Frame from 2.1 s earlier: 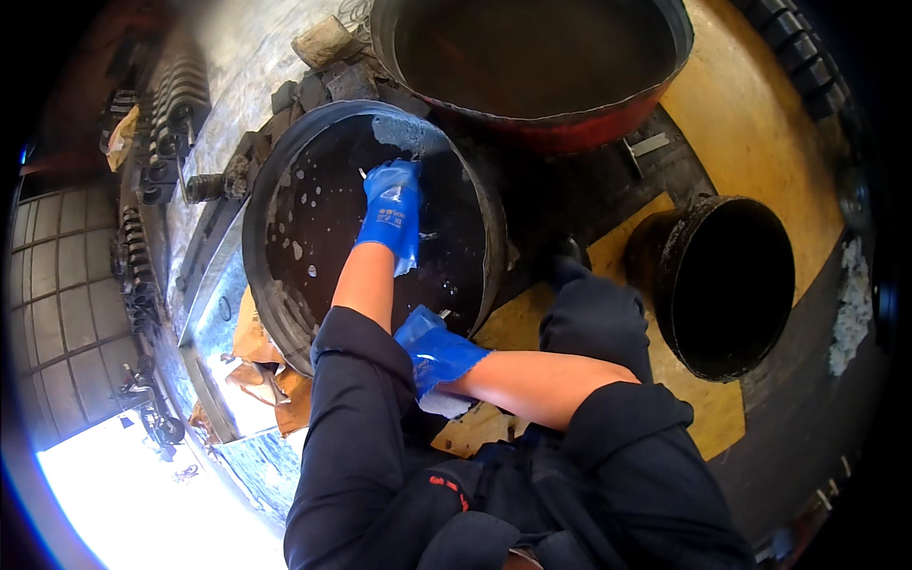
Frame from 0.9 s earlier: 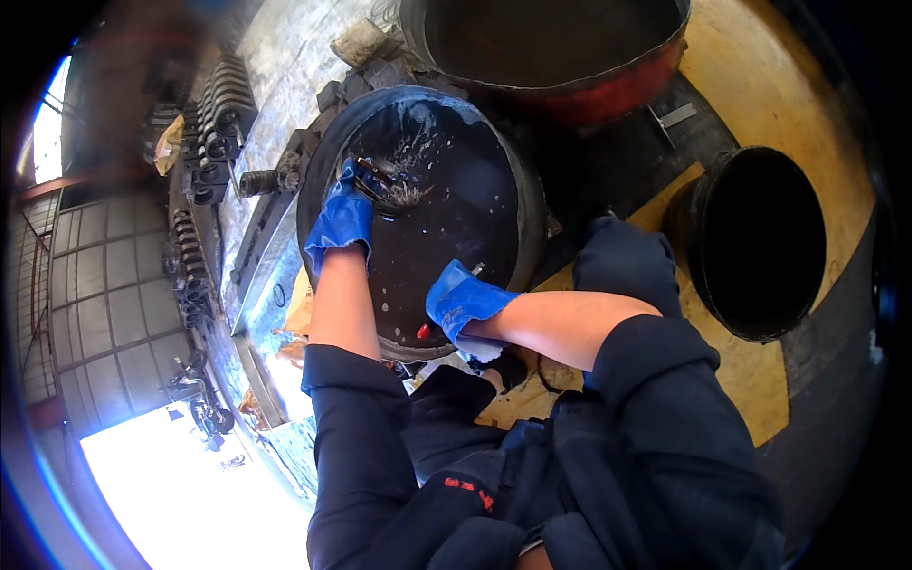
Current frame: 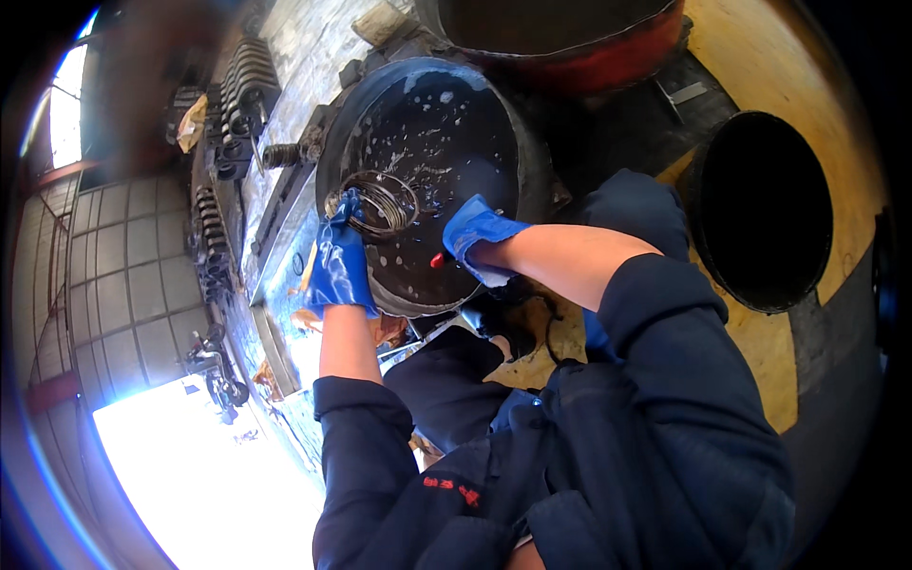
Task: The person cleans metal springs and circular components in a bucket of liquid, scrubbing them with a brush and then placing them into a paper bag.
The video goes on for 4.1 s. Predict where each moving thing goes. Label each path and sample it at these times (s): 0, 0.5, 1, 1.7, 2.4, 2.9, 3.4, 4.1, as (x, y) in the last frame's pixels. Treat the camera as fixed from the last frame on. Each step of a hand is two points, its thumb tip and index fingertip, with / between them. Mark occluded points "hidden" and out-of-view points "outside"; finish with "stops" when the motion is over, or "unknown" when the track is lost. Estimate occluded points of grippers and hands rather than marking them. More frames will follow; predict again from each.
bunch of metal rings: (378, 204) (415, 248) (447, 243) (443, 254) (444, 250) (445, 247) (441, 248) (447, 221)
brush with red-tipped black handle: (447, 254) (466, 191) (433, 193) (428, 225) (463, 163) (434, 196) (428, 198) (474, 152)
left hand: (341, 208)/(343, 196) (411, 253)/(412, 234) (452, 256)/(449, 240) (456, 259)/(452, 241) unknown
right hand: (458, 243)/(461, 240) (466, 205)/(479, 195) (419, 209)/(437, 210) (422, 239)/(436, 234) (449, 171)/(459, 166) (423, 219)/(435, 212) (425, 214)/(439, 214) (459, 163)/(478, 160)

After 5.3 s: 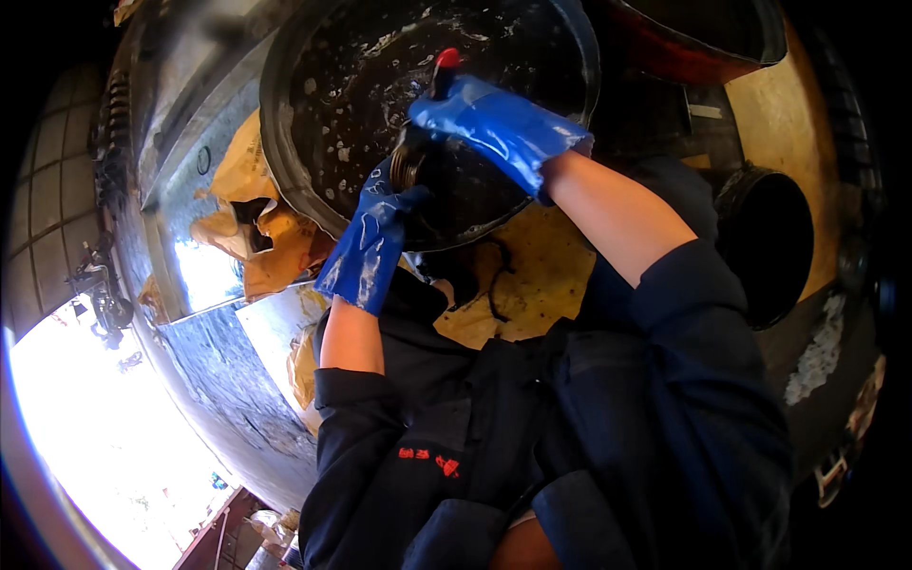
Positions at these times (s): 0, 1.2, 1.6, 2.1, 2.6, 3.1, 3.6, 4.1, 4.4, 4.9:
bunch of metal rings: (415, 160) (408, 183) (398, 179) (447, 153) (432, 155) (433, 144) (444, 156) (422, 155) (405, 168) (414, 167)
brush with red-tipped black handle: (433, 95) (418, 132) (405, 119) (480, 85) (470, 78) (455, 86) (482, 91) (476, 73) (419, 117) (432, 127)
left hand: (425, 190)/(420, 160) (426, 180)/(424, 163) (416, 188)/(415, 164) (455, 165)/(453, 157) (428, 169)/(428, 157) (438, 167)/(438, 147) (448, 177)/(444, 165) (424, 171)/(422, 158) (416, 183)/(415, 167) (418, 179)/(416, 161)
right hand: (413, 106)/(424, 120) (405, 150)/(420, 152) (395, 135)/(411, 142) (466, 94)/(474, 93) (447, 87)/(455, 88) (435, 98)/(437, 106) (468, 98)/(477, 101) (451, 75)/(458, 84) (393, 137)/(408, 132) (421, 134)/(434, 141)

